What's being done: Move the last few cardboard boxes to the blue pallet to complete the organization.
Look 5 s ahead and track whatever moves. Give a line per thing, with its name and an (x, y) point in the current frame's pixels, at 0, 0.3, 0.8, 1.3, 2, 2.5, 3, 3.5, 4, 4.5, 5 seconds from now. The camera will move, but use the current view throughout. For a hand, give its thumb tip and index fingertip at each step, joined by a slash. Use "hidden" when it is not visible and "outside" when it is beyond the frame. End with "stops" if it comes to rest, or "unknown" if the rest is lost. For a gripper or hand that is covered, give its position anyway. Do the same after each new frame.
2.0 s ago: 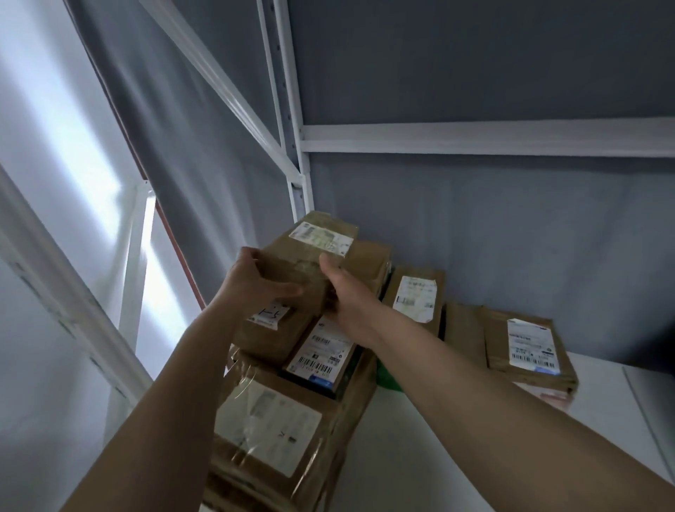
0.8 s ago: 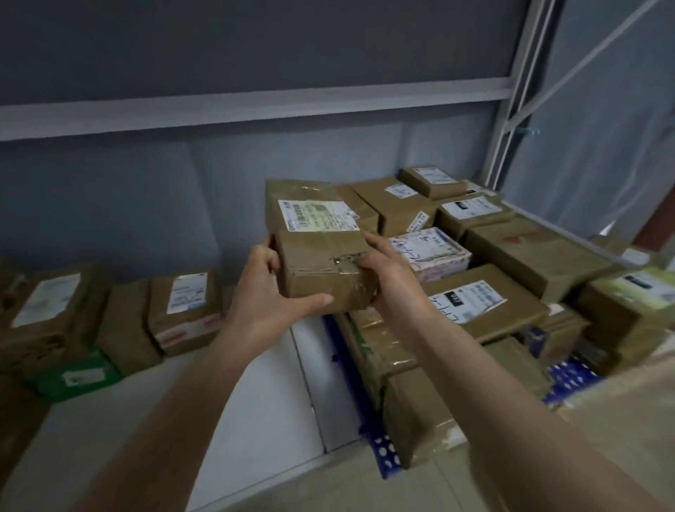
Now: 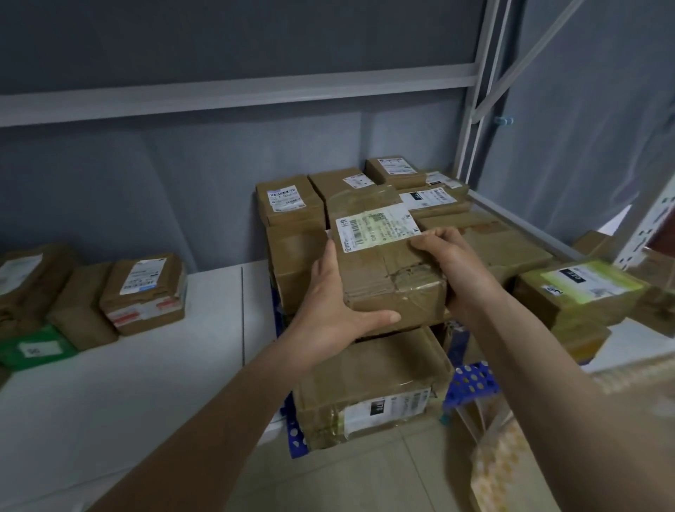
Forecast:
long taped box with yellowish label: (385, 259) (402, 270) (367, 244) (362, 249) (379, 241) stops
small box marked 2-1-5 in blue: outside outside outside outside outside outside outside outside outside outside (167, 250)
left hand: (400, 316)/(335, 231) (432, 327)/(367, 247) (393, 269)/(357, 229) (395, 274)/(349, 233) (233, 275)/(197, 258) (28, 344)/outside outside outside outside outside (165, 291)/(117, 251)
right hand: (405, 238)/(417, 237) (434, 257)/(427, 249) (406, 244)/(399, 226) (396, 248)/(391, 233) (244, 261)/(248, 240) (26, 329)/(49, 319) outside outside outside outside (158, 288)/(172, 270)

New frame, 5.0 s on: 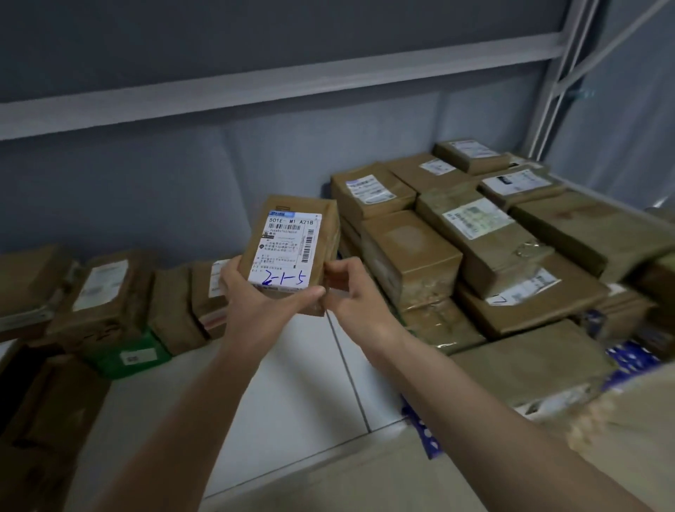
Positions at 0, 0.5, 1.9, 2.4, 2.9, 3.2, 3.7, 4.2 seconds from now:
small box marked 2-1-5 in blue: (290, 251) (379, 275) (437, 306) (441, 308) (449, 312) stops
left hand: (323, 296)/(254, 255) (388, 318)/(344, 252) (438, 351)/(398, 275) (454, 347)/(402, 265) (365, 336)/(328, 288) (259, 385)/(216, 346) outside outside
right hand: (313, 293)/(320, 273) (384, 313)/(426, 248) (468, 330)/(488, 285) (477, 303)/(501, 274) (385, 326)/(388, 284) (275, 377)/(270, 318) (62, 510)/(70, 425) outside

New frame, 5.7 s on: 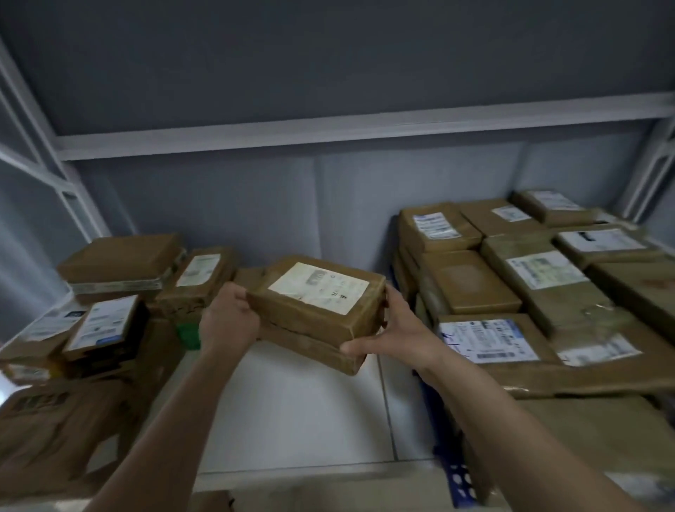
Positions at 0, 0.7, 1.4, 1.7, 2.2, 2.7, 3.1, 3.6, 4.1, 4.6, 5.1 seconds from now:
tape-wrapped box with pale label: (316, 308) (480, 268) (594, 220) outside outside outside outside outside outside outside outside
left hand: (238, 306)/(243, 298) (408, 228)/(401, 238) (562, 182)/(503, 182) (653, 182)/(584, 181) (617, 212)/(581, 215) (600, 210)/(570, 214) (638, 178)/(605, 186) outside outside/(645, 206) (661, 228)/(618, 223) (671, 226)/(638, 220)
right hand: (334, 355)/(362, 284) (495, 311)/(525, 250) (589, 258)/(670, 215) (671, 255)/outside (652, 276)/outside (644, 275)/outside outside outside outside outside outside

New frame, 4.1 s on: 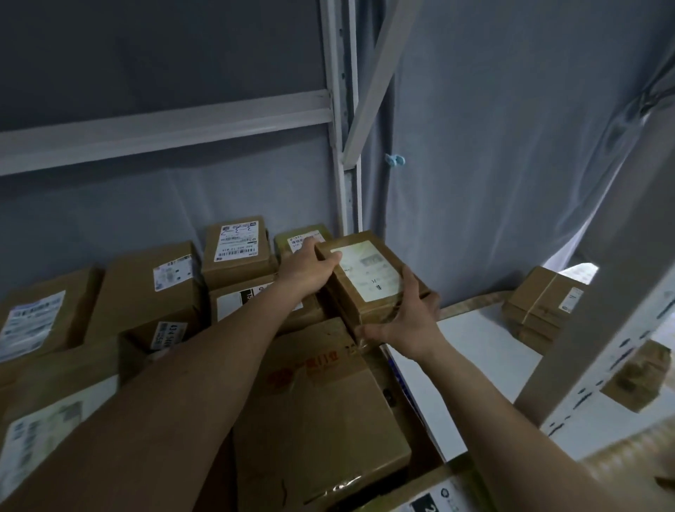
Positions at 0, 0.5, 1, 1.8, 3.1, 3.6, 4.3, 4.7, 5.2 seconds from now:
tape-wrapped box with pale label: (371, 281) (359, 292) (359, 296) (364, 285) stops
left hand: (338, 249)/(318, 238) (333, 266)/(305, 259) (331, 268)/(313, 258) (66, 357)/(52, 346) outside unknown
right hand: (355, 327)/(403, 265) (348, 341)/(383, 276) (358, 338)/(376, 274) (74, 433)/(93, 350) unknown

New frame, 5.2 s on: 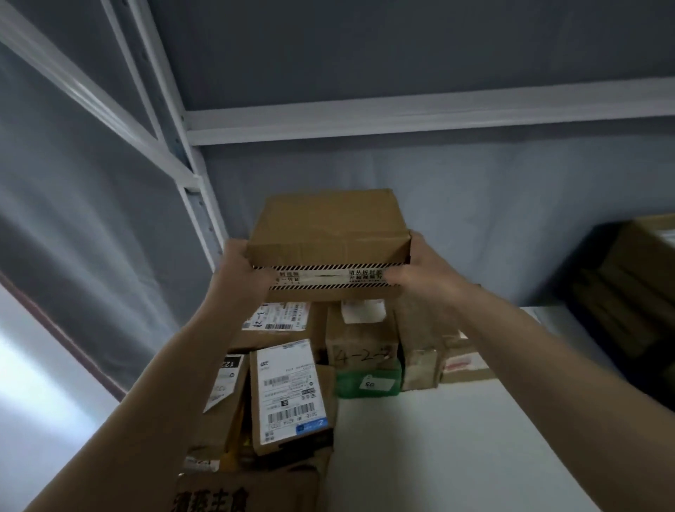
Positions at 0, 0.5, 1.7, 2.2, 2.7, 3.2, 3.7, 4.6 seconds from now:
box with black-and-white striped tape: (329, 243) (529, 223) outside outside outside stops
left hand: (271, 273)/(262, 254) (516, 250)/(483, 235) outside outside outside/(657, 235) (523, 290)/(491, 277) (289, 317)/(276, 307) (248, 325)/(242, 331)
right hand: (379, 272)/(387, 234) (642, 245)/(643, 212) outside outside outside (618, 277)/(593, 220) (353, 313)/(343, 270) (297, 307)/(323, 288)

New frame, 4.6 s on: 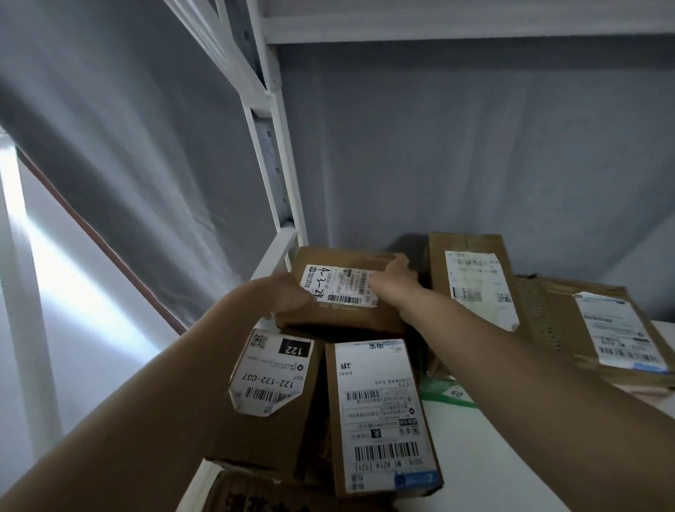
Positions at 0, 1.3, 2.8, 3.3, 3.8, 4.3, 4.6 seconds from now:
box marked 4-3-24: (343, 290) (453, 164) hidden hidden hidden outside outside
left hand: (312, 297)/(304, 302) (352, 154)/(372, 152) unknown
right hand: (371, 282)/(402, 261) (561, 159)/(540, 134) unknown

